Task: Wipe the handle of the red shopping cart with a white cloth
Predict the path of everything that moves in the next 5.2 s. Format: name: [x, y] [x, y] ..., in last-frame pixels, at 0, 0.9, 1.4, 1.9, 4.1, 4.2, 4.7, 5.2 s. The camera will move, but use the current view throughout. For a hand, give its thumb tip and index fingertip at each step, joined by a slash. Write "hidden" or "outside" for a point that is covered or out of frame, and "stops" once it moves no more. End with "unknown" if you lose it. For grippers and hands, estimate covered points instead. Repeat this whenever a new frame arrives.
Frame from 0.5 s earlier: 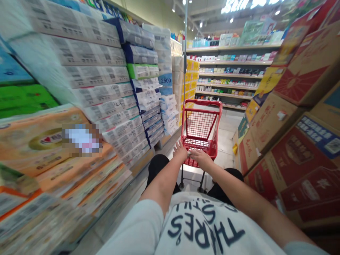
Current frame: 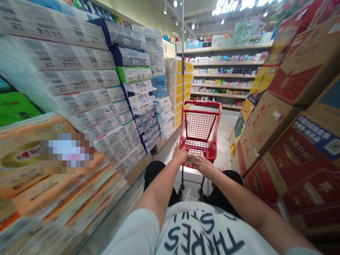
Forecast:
white cloth: [190, 157] [190, 164] [192, 164] [194, 166] stops
right hand: [194, 165]/[188, 162] [192, 170]/[188, 170] [194, 171]/[189, 169] [194, 172]/[190, 170] [197, 170]/[196, 172] [196, 171]/[196, 172] [195, 171]/[195, 172] [196, 170]/[192, 170]

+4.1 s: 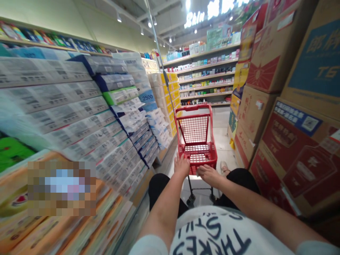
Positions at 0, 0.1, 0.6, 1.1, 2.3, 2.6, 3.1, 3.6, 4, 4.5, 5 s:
white cloth: [199, 171] [198, 170] [197, 171] [197, 171] [198, 157] [196, 161] [195, 158] [190, 157] [192, 156] [190, 158] [190, 158]
left hand: [188, 160]/[188, 159] [188, 160]/[188, 159] [187, 160]/[187, 159] [187, 160]/[187, 159] [186, 159]/[186, 159] [184, 161]/[184, 159] [180, 159]/[181, 159] [181, 154]/[182, 155] [185, 153]/[186, 155] [185, 154]/[185, 156] [183, 155]/[183, 157]
right hand: [199, 174]/[199, 175] [198, 175]/[198, 175] [197, 175]/[198, 176] [198, 174]/[194, 175] [199, 159]/[197, 156] [198, 165]/[195, 161] [198, 161]/[196, 160] [194, 160]/[192, 159] [194, 158]/[194, 158] [193, 161]/[191, 158] [192, 160]/[192, 161]

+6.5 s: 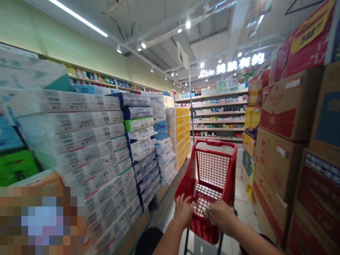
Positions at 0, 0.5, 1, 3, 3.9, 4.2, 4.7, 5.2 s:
red shopping cart: [208, 191] [209, 189] [212, 190] [202, 183] [212, 188] [211, 186] [205, 184] [205, 184]
white cloth: [208, 211] [203, 215] [203, 225] hidden [213, 211] [213, 239] [213, 232] [213, 218]
left hand: [192, 204]/[194, 208] [190, 202]/[191, 204] [195, 212]/[194, 214] [189, 205]/[191, 209] [207, 210]/[205, 213] [212, 209]/[209, 217] [210, 208]/[208, 214] [210, 205]/[209, 213]
right hand: [208, 210]/[210, 216] [205, 214]/[205, 219] [204, 223]/[205, 225] unknown

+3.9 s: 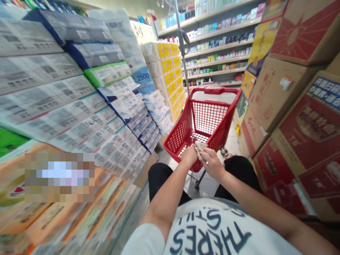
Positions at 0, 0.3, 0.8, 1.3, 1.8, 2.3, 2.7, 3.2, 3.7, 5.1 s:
red shopping cart: [201, 131] [200, 130] [194, 129] [195, 129] [196, 127] [193, 130] [192, 130] [194, 127] [194, 130] [196, 132]
white cloth: [200, 147] [200, 163] [200, 159] [200, 151] [204, 144] [202, 142] [198, 147] [194, 139] [192, 141] [192, 143]
left hand: [196, 147]/[195, 149] [199, 146]/[198, 151] [198, 146]/[196, 150] [198, 143]/[198, 149] [198, 145]/[199, 147] [193, 145]/[193, 149] [193, 147]/[193, 147] [192, 145]/[191, 145] [189, 146]/[188, 147] [190, 147]/[186, 150]
right hand: [204, 157]/[199, 152] [200, 169]/[196, 165] [201, 162]/[197, 159] [201, 155]/[198, 152] [204, 151]/[201, 147] [201, 148]/[198, 145] [199, 148]/[195, 146] [195, 142]/[190, 138] [193, 144]/[190, 142] [193, 146]/[190, 145]

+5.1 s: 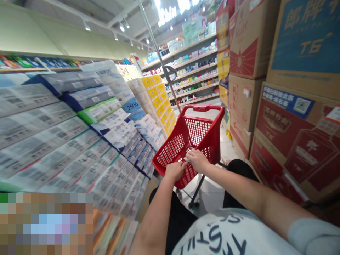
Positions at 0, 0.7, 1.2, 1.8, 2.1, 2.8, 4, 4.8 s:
white cloth: [188, 157] [193, 155] [194, 156] [202, 145] [197, 154] [194, 158] [194, 162] [195, 161]
left hand: [186, 162]/[184, 166] [192, 163]/[187, 165] [190, 165]/[188, 165] [190, 165]/[188, 166] [190, 165]/[189, 167] [190, 165]/[190, 166] [192, 167]/[191, 167] [193, 168]/[192, 167]
right hand: [190, 161]/[186, 160] [196, 156]/[192, 156] [198, 156]/[194, 156] [205, 147]/[200, 148] [200, 156]/[196, 157] [199, 158]/[193, 157] [199, 161]/[193, 163] [199, 161]/[195, 164]

